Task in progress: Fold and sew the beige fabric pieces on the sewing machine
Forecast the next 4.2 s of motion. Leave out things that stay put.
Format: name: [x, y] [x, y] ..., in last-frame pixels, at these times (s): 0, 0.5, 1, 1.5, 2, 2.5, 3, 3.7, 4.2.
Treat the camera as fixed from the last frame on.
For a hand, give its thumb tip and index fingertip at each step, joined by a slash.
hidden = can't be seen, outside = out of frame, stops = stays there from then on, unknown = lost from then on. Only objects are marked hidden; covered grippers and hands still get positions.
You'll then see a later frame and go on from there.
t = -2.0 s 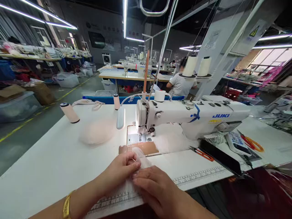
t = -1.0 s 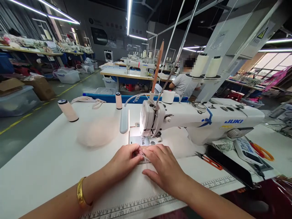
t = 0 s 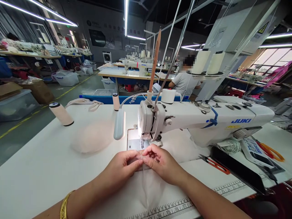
sheer beige fabric piece: [147, 179] [146, 181] [145, 182] [146, 182] [146, 182] [146, 179] [144, 176] [145, 169] [143, 169]
left hand: [145, 160]/[136, 170] [144, 160]/[138, 161] [145, 162]/[137, 164] [145, 162]/[138, 166] [145, 162]/[143, 160] [141, 156]/[139, 158] [139, 156]/[142, 164] [139, 156]/[145, 155] [141, 196]/[141, 175]
right hand: [143, 158]/[143, 157] [145, 160]/[148, 163] [145, 160]/[147, 163] [146, 161]/[148, 164] [145, 160]/[148, 164] [148, 155]/[149, 159] [148, 155]/[142, 156] [151, 151]/[145, 152] [145, 186]/[147, 168]

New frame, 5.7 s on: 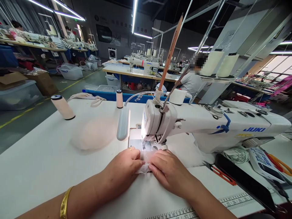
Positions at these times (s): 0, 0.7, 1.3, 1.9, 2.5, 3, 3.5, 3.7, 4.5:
sheer beige fabric piece: [145, 163] [143, 151] [145, 160] [145, 158] [143, 153] [142, 149] [144, 162] [143, 163] [145, 157]
left hand: [140, 163]/[141, 170] [135, 154]/[141, 159] [138, 165]/[143, 173] [135, 161]/[142, 168] [138, 154]/[142, 161] [137, 149]/[139, 156] [142, 164]/[136, 167] [136, 157]/[133, 166] [140, 153]/[142, 158]
right hand: [151, 164]/[154, 172] [151, 152]/[148, 157] [150, 169]/[151, 172] [151, 164]/[148, 166] [152, 158]/[150, 164] [150, 157]/[146, 159] [152, 163]/[142, 162] [156, 163]/[150, 167] [158, 159]/[148, 158]

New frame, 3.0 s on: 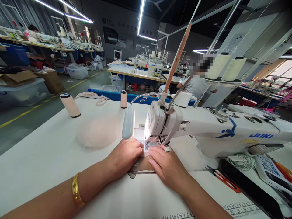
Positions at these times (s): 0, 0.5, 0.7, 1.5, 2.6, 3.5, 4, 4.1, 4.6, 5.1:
sheer beige fabric piece: [145, 149] [146, 163] [145, 163] [147, 158] [147, 151] [143, 147] [129, 172] [127, 173] [126, 174] [136, 173]
left hand: [139, 149]/[141, 156] [144, 164]/[138, 166] [139, 156]/[136, 165] [142, 153]/[144, 158] [139, 159]/[146, 164] [139, 155]/[135, 157] [131, 159]/[123, 159] [131, 163]/[118, 164] [130, 159]/[125, 163] [143, 163]/[138, 161]
right hand: [153, 158]/[148, 160] [154, 164]/[145, 162] [158, 164]/[152, 168] [160, 160]/[150, 158] [161, 161]/[149, 161] [158, 156]/[148, 154] [137, 178]/[127, 172] [139, 178]/[131, 177] [137, 185]/[137, 192] [145, 168]/[151, 173]

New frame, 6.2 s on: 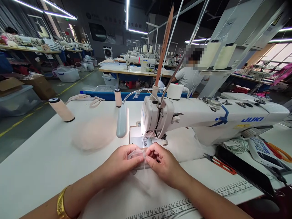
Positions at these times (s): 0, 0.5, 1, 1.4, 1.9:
right hand: [146, 158]/[147, 158] [147, 156]/[149, 160] [146, 154]/[147, 156] [147, 156]/[149, 160] [147, 158]/[150, 163]

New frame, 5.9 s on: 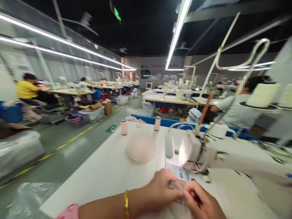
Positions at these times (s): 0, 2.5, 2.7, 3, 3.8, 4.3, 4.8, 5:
sheer beige fabric piece: [178, 198] [181, 182] [183, 196] [185, 192] [184, 185] [185, 183] [182, 180] [183, 173]
left hand: [186, 195]/[178, 194] [181, 185]/[175, 182] [182, 191]/[178, 187] [180, 182]/[186, 182] [179, 176]/[185, 179] [182, 188]/[183, 183] [178, 174]/[180, 182] [183, 175]/[184, 177]

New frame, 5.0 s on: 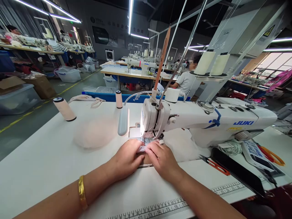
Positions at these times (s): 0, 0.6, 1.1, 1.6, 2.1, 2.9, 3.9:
sheer beige fabric piece: [143, 148] [142, 155] [144, 155] [143, 154] [142, 149] [139, 155] [141, 160]
left hand: [142, 151]/[144, 152] [137, 152]/[141, 159] [133, 157]/[140, 161] [136, 155]/[140, 163] [137, 150]/[138, 158] [138, 156]/[140, 154] [141, 167]/[138, 163]
right hand: [149, 149]/[147, 155] [150, 156]/[148, 163] [153, 157]/[149, 162] [153, 156]/[145, 159] [152, 152]/[145, 154] [147, 155]/[141, 158] [149, 159]/[139, 159]

